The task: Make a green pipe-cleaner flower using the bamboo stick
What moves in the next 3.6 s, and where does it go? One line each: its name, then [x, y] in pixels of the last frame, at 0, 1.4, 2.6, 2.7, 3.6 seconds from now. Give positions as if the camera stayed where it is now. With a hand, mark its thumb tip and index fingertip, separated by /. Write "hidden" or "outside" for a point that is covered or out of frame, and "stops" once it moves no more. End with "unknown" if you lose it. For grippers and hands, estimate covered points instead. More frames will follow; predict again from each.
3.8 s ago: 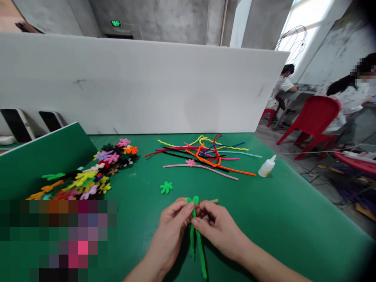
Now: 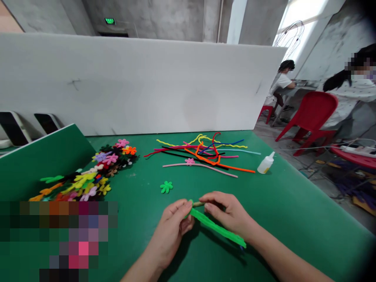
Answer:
green pipe cleaner: [215, 226] [220, 230] [201, 212] [210, 223] [212, 223]
left hand: [194, 202]/[186, 217] [202, 210]/[199, 228] [189, 200]/[181, 214] [195, 203]/[188, 219] [202, 212]/[202, 232]
right hand: [205, 206]/[199, 205] [204, 219]/[207, 233] [203, 219]/[203, 211] [202, 217]/[201, 209] [201, 214]/[204, 231]

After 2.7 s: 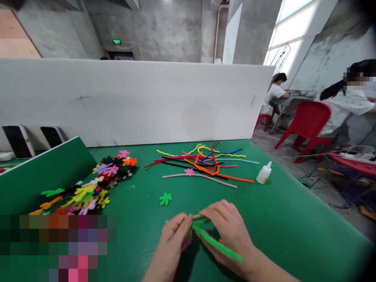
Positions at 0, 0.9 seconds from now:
left hand: [194, 215]/[188, 233] [201, 225]/[202, 246]
right hand: [201, 230]/[200, 222] [200, 227]/[203, 246]

